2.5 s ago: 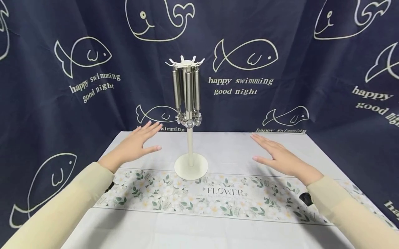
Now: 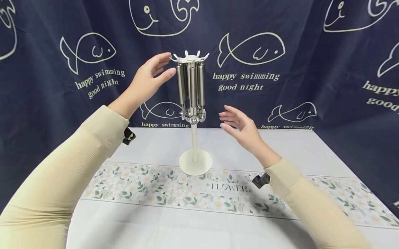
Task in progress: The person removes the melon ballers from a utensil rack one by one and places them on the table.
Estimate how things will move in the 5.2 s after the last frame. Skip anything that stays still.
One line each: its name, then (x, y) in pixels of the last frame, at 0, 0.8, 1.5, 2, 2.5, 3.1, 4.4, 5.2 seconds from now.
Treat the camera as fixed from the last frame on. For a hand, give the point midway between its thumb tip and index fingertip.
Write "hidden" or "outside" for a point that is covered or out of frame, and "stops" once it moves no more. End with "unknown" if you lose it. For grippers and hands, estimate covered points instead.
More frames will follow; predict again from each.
steel melon baller: (193, 93) (193, 93) (193, 93) (192, 93) (191, 94) (192, 95) (206, 92) (221, 97)
right hand: (227, 116) (209, 111) (201, 108) (197, 106) (194, 102) (196, 102) (209, 100) (222, 103)

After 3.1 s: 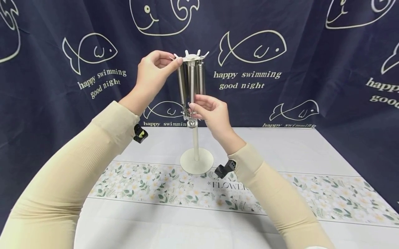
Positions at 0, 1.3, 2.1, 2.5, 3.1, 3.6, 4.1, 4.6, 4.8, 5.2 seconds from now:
steel melon baller: (192, 93) (206, 91) (221, 96) (225, 105) (229, 118) (230, 128) (229, 136) (228, 143) (228, 146) (228, 149)
right hand: (196, 101) (210, 98) (223, 102) (228, 109) (232, 121) (233, 131) (232, 138) (232, 145) (233, 147) (231, 151)

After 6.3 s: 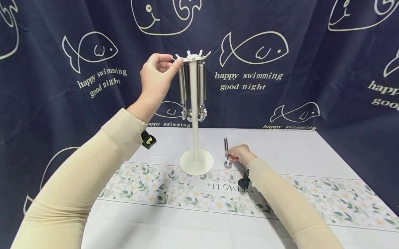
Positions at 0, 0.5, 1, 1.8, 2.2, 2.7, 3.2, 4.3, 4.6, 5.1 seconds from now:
right hand: (233, 153) (232, 154) (232, 152) (230, 142) (229, 132) (221, 119) (214, 108) (206, 101) stops

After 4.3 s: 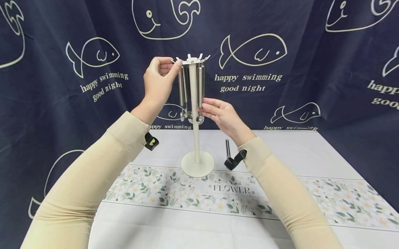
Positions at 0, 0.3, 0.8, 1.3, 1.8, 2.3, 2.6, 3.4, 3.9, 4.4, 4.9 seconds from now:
steel melon baller: (201, 93) (200, 94) (200, 94) (201, 94) (204, 93) (211, 90) (216, 91) (223, 98) (226, 107) (230, 114) (235, 118)
right hand: (205, 103) (204, 103) (205, 100) (205, 99) (207, 96) (214, 94) (218, 95) (226, 101) (231, 109) (235, 115) (239, 118)

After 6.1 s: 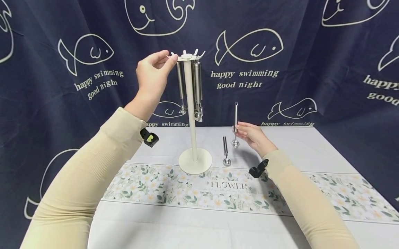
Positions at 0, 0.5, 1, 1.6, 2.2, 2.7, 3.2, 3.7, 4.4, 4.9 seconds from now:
steel melon baller: (236, 124) (237, 133) (237, 141) (235, 147) stops
right hand: (240, 125) (241, 134) (240, 141) (239, 146) (239, 149) (240, 149) (240, 150) (239, 150) (242, 147) (242, 139)

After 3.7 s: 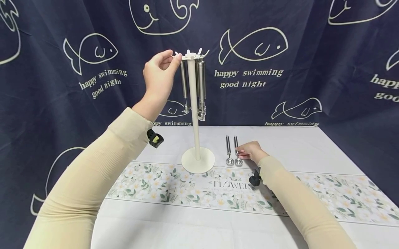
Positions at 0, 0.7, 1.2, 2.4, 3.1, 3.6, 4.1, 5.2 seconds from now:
right hand: (242, 150) (245, 147) (245, 139) (225, 117) (212, 101) (207, 97) (200, 99) (200, 100)

